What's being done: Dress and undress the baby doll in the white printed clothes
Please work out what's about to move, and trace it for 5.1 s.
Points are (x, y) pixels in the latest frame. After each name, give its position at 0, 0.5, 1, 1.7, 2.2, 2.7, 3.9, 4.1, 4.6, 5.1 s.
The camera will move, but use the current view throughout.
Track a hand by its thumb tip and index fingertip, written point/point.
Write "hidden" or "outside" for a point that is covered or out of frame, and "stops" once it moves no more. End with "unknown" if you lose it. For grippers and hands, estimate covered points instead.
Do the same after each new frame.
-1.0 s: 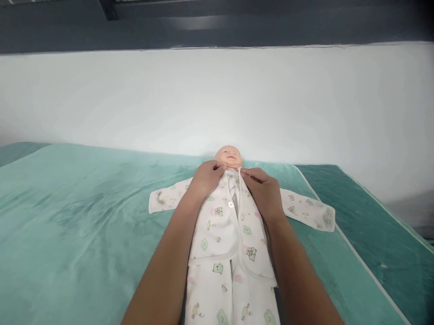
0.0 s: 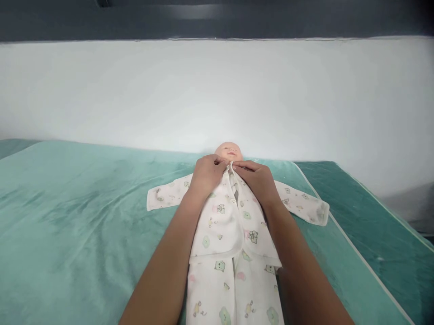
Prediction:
left hand: (228, 163)/(228, 169) (231, 166)/(231, 168) (226, 171)/(230, 165) (222, 171)/(232, 169) (223, 173)/(233, 169) (221, 183)/(231, 179) (233, 181)/(235, 185) (233, 184)/(234, 185) (238, 184)/(235, 186) (233, 190)/(231, 181)
right hand: (233, 168)/(231, 166) (230, 171)/(230, 171) (231, 175)/(233, 173) (236, 177)/(227, 177) (239, 181)/(228, 173) (234, 205)/(242, 200) (242, 184)/(237, 184) (237, 186)/(236, 184) (234, 193)/(235, 188) (232, 194)/(236, 187)

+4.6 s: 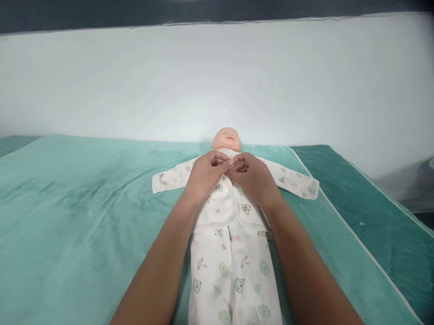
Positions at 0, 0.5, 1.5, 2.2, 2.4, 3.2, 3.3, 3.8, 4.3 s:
left hand: (233, 162)/(231, 164) (229, 167)/(227, 160) (223, 164)/(231, 152) (223, 164)/(229, 153) (224, 163)/(229, 153) (232, 182)/(227, 188) (233, 184)/(229, 188) (233, 182)/(229, 185) (239, 179)/(234, 182)
right hand: (229, 171)/(231, 167) (228, 171)/(232, 166) (235, 164)/(229, 157) unknown

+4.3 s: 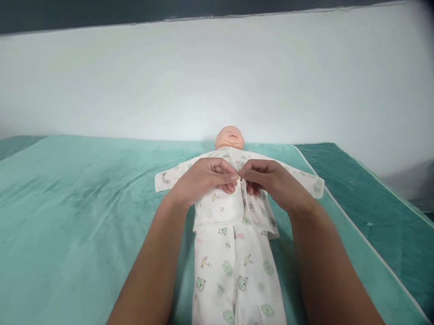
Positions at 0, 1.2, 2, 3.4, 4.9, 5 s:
white printed baby shirt: (235, 190) (234, 190) (234, 190) (233, 181) (233, 185) (232, 186)
left hand: (242, 178)/(237, 180) (239, 184)/(234, 186) (234, 185)/(236, 177) (162, 187)/(163, 171) (172, 198)/(181, 181) (179, 206)/(189, 190)
right hand: (238, 172)/(244, 184) (237, 167)/(245, 180) (237, 170)/(244, 180) (318, 189)/(319, 185) (267, 208)/(259, 206) (270, 207)/(264, 207)

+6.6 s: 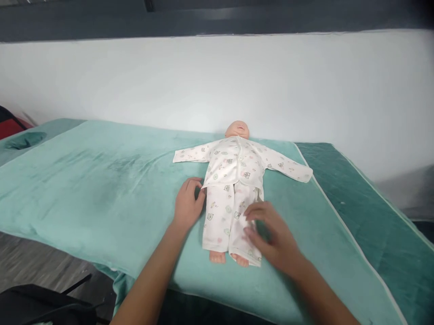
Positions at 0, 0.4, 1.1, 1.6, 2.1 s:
left hand: (202, 189)/(203, 190) (199, 194)/(201, 193) (205, 248)/(208, 248) (197, 256)/(199, 256) (225, 263)/(233, 250)
right hand: (246, 228)/(246, 225) (230, 250)/(223, 247) (230, 254)/(222, 249) (229, 269)/(219, 271) (257, 268)/(253, 262)

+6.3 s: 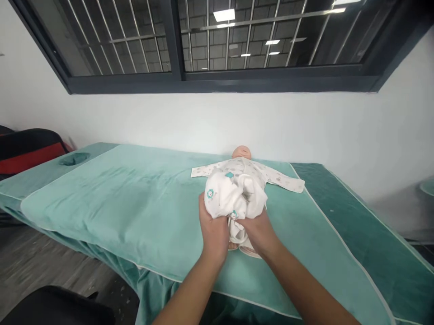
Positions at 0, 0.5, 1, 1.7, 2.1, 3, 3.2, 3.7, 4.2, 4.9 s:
white garment with teal print: (234, 197) (325, 208) (328, 216) (332, 229) stops
left hand: (228, 206)/(218, 190) (220, 200)/(219, 193) (216, 188)/(219, 185) (238, 157)/(244, 155) (238, 156)/(243, 155) (238, 158)/(248, 157) (240, 158)/(246, 157) (240, 163)/(243, 162) stops
right hand: (226, 214)/(231, 193) (322, 202)/(326, 192) unknown

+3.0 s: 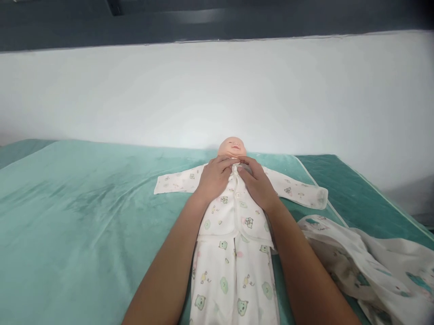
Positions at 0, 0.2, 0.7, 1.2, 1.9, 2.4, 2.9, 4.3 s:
left hand: (228, 166)/(243, 163) (230, 167)/(241, 163) (231, 179)/(237, 175) (234, 175)/(238, 173) (235, 177)/(242, 177) (233, 175)/(244, 174) (233, 181)/(241, 182) (236, 197)/(234, 202)
right hand: (240, 169)/(236, 159) (241, 170)/(238, 160) (249, 188)/(241, 180) (243, 187)/(235, 178) (244, 190)/(241, 180) (245, 189)/(240, 178) (252, 186)/(247, 190) (239, 201)/(240, 202)

